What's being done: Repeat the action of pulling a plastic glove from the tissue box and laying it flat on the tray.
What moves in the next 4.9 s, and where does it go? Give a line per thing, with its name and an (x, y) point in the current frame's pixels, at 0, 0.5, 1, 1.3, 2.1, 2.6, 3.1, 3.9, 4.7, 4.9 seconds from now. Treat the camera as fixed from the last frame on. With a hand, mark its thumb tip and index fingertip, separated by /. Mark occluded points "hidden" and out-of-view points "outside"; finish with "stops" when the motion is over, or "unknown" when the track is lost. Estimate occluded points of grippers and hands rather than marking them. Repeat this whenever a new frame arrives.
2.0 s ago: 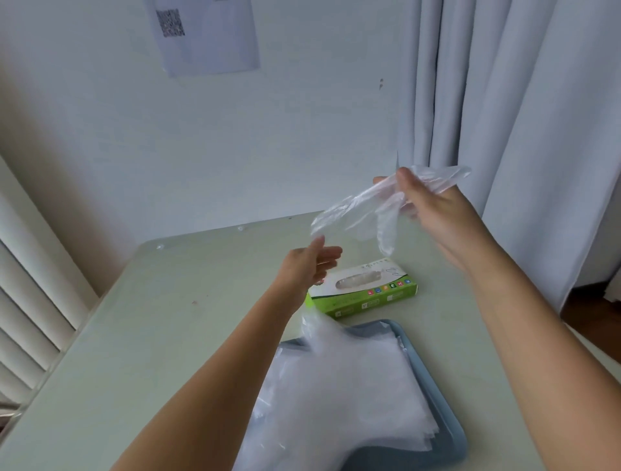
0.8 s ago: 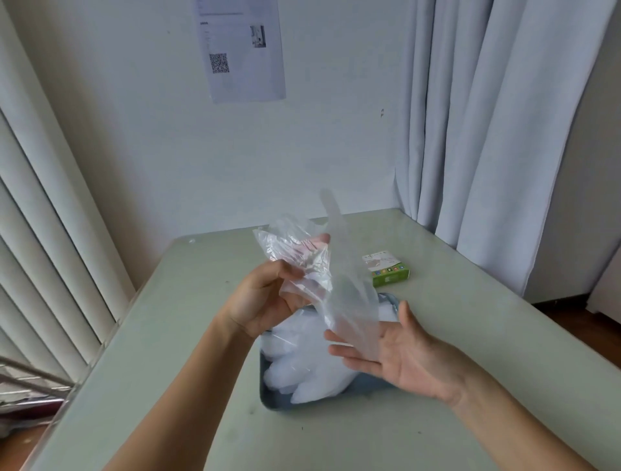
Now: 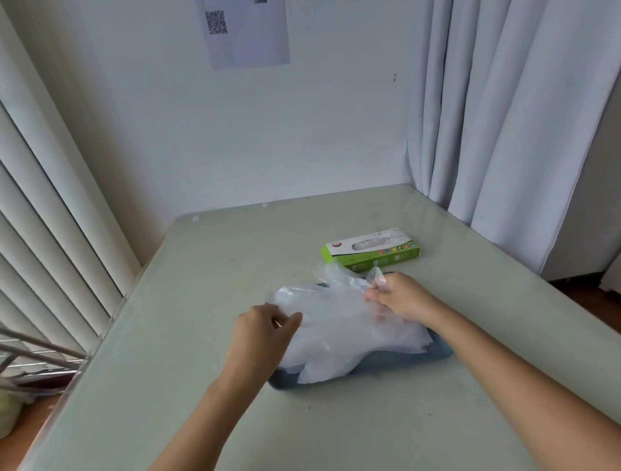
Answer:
clear plastic glove: (335, 311) (354, 314) (351, 319) (351, 319) (351, 319) (351, 319) hidden hidden hidden hidden
clear plastic glove: hidden hidden hidden hidden hidden hidden hidden (365, 221) (378, 145) (395, 139)
left hand: (296, 312)/(282, 337) (359, 307)/(361, 283) (346, 312)/(356, 295) (340, 305)/(348, 287) (355, 327)/(351, 289) (341, 312)/(330, 284) (364, 267)/(349, 248) (365, 267)/(351, 236) (332, 191)/(361, 205) (335, 174)/(370, 200)
right hand: (366, 289)/(368, 301) (374, 292)/(373, 303) (371, 301)/(373, 271) (390, 349)/(344, 315) (351, 320)/(345, 295) (381, 285)/(379, 278) (355, 247)/(373, 236) (359, 230)/(369, 234) (392, 153)/(395, 160) (401, 162)/(403, 170)

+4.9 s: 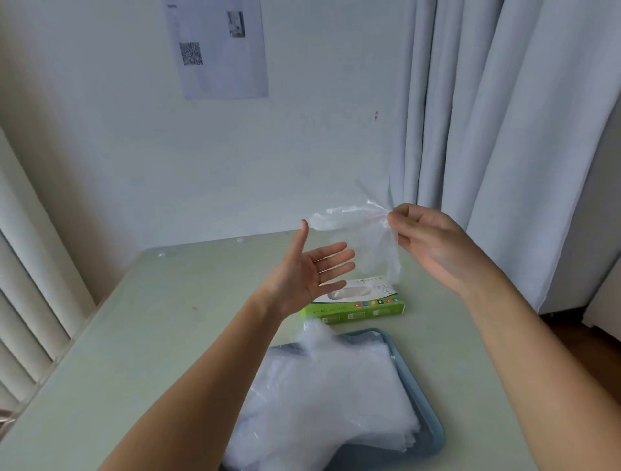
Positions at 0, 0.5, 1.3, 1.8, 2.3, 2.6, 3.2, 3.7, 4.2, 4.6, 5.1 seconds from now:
clear plastic glove: (361, 231) hidden hidden (297, 446) (329, 428) (322, 434) (322, 434) (322, 434) (322, 434) hidden hidden
left hand: (307, 222)/(348, 249) (355, 268)/(350, 260) (320, 342)/(294, 334) (267, 379)/(260, 362) (339, 370)/(338, 340) (344, 395)/(339, 353) (334, 409)/(324, 356) outside/(271, 367) (320, 290)/(311, 274) (344, 316)/(329, 298) (343, 315)/(328, 283)
right hand: (380, 218)/(382, 226) (421, 322)/(445, 329) (415, 410)/(385, 368) (368, 362)/(380, 383) (368, 370)/(376, 374) (376, 339)/(388, 338) (331, 382)/(333, 344) (329, 399)/(345, 346) (326, 295)/(359, 296) (336, 299)/(347, 288) (335, 281)/(356, 281)

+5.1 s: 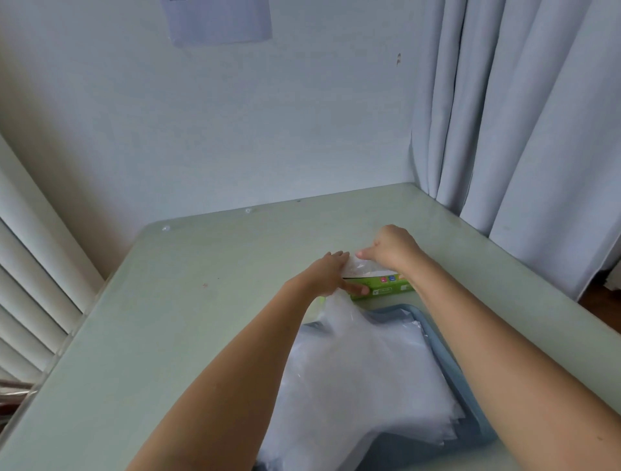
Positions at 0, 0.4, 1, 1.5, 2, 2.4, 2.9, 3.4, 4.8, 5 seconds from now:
clear plastic glove: (361, 265) (366, 260) (382, 271) (396, 260) (396, 261) (403, 254) (402, 224) (441, 132) (377, 395) (358, 394)
left hand: (368, 290)/(348, 256) (368, 289)/(348, 253) (369, 289)/(346, 249) (368, 288)/(349, 254) (368, 288)/(348, 251) (369, 288)/(347, 250) (371, 288)/(354, 257) (308, 195)/(402, 225) (363, 380)/(363, 336) (375, 407)/(371, 354)
right hand: (357, 253)/(383, 253) (355, 238)/(370, 254) (376, 267)/(383, 262) (418, 229)/(427, 242) (411, 265)/(420, 267) (415, 226)/(415, 231) (409, 155)/(403, 163) (466, 96)/(441, 119) (409, 364)/(417, 366) (409, 345)/(412, 309)

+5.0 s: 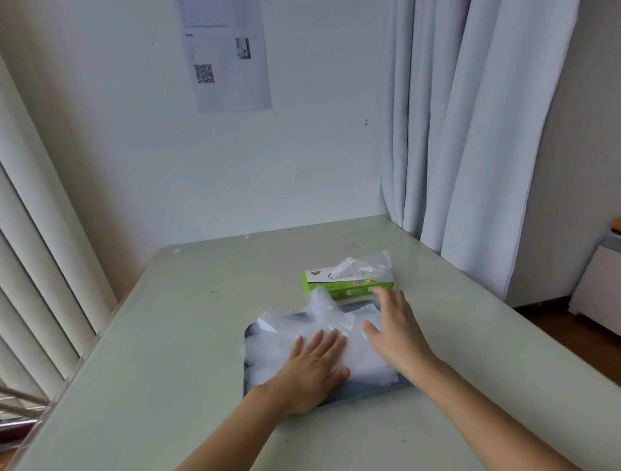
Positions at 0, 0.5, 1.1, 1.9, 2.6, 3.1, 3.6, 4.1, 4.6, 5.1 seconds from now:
clear plastic glove: (364, 266) (364, 266) (364, 266) (354, 253) (375, 200) (359, 220) (309, 258) (311, 332) (316, 332) (300, 319)
left hand: (343, 366)/(342, 332) (332, 361)/(311, 323) (310, 294)/(296, 282) (348, 287)/(334, 270) (337, 236)/(350, 249) (341, 249)/(391, 250) (310, 266)/(331, 264) (285, 333)/(282, 334) (308, 326)/(311, 306) (333, 368)/(330, 332)
right hand: (367, 321)/(370, 296) (337, 353)/(340, 320) (374, 279)/(392, 281) (359, 242)/(360, 255) (378, 176)/(372, 158) (341, 196)/(340, 205) (334, 216)/(322, 220) (362, 321)/(366, 329) (357, 324)/(352, 315) (347, 308)/(348, 291)

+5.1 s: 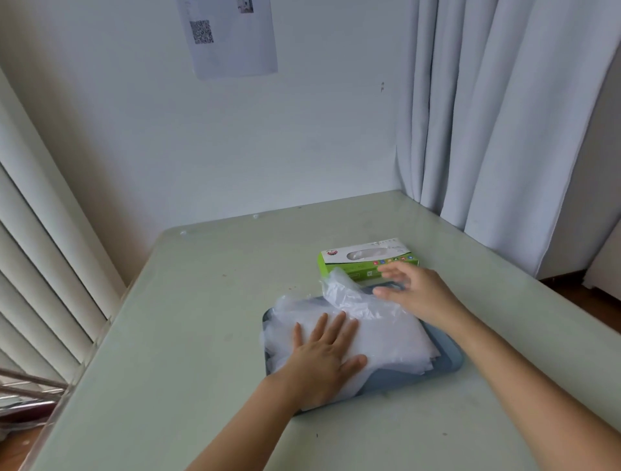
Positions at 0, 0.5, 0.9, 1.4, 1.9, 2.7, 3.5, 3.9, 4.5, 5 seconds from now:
clear plastic glove: hidden hidden hidden hidden hidden hidden (367, 246) (367, 243) (372, 214) (377, 221)
left hand: (361, 355)/(354, 316) (366, 334)/(334, 301) (359, 340)/(365, 338) (371, 329)/(363, 286) (330, 348)/(337, 284) (358, 269)/(344, 257) (356, 275)/(340, 247) (356, 274)/(340, 246) (356, 273)/(341, 246) (344, 188)/(375, 214)
right hand: (373, 291)/(374, 273) (364, 337)/(350, 299) (368, 335)/(354, 298) (364, 350)/(359, 296) (384, 351)/(369, 305) (355, 255)/(361, 247) (359, 228)/(374, 231) (350, 235)/(354, 228) (384, 190)/(384, 192) (385, 194)/(388, 195)

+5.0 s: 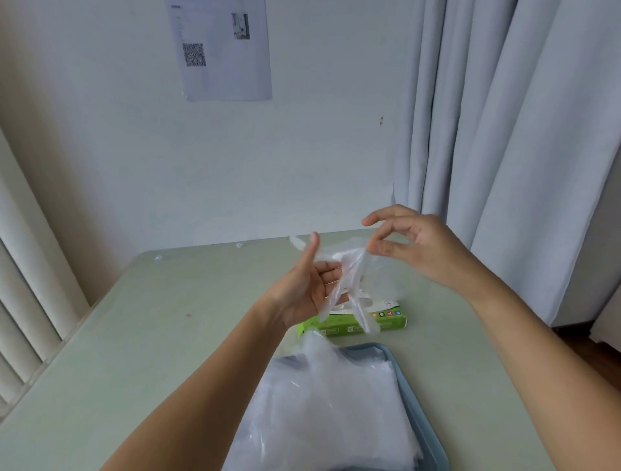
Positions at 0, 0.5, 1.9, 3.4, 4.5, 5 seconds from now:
clear plastic glove: (354, 282) (334, 386) (314, 411) (309, 413) stops
left hand: (322, 237)/(356, 267) (372, 314)/(357, 318) (279, 356)/(271, 329) outside/(315, 410) (244, 454)/outside (317, 307)/(321, 294)
right hand: (365, 250)/(369, 252) (418, 334)/(345, 303) (364, 379)/(355, 367) (339, 467)/(323, 394) (373, 433)/(363, 439) (346, 304)/(355, 304)

